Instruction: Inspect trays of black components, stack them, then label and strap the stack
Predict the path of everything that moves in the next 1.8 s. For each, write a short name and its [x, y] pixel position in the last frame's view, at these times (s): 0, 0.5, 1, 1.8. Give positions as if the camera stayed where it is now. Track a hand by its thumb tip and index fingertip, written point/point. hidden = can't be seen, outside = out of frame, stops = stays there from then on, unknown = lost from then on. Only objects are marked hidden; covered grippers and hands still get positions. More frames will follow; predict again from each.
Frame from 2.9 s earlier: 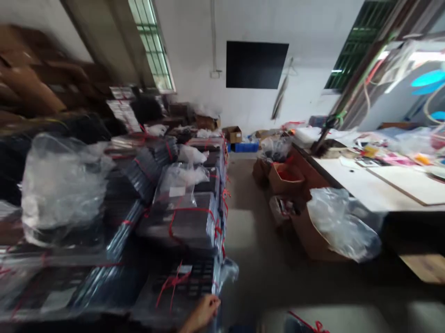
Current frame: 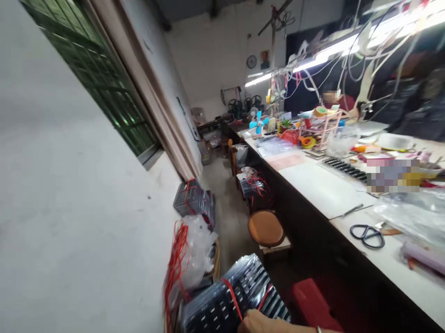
bundle of black trays tied with red strap: [233, 300] [221, 215] [240, 155] [274, 135]
right hand: outside [219, 229]/[219, 229] [234, 155]/[237, 157] [280, 148]/[284, 148]

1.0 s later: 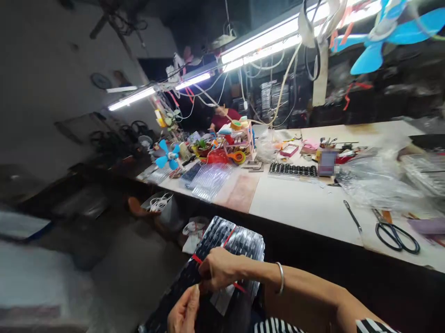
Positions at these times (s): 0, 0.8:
bundle of black trays tied with red strap: [212, 273] [222, 174]
left hand: [199, 287]/[202, 290] [217, 168]/[219, 173]
right hand: [201, 291]/[209, 284] [241, 189]/[244, 186]

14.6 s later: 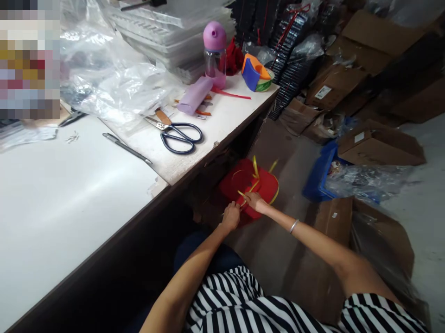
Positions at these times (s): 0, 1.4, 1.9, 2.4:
right hand: [241, 196]/[242, 196] [249, 177]/[250, 174] [228, 193]/[228, 190] [245, 180]/[247, 175]

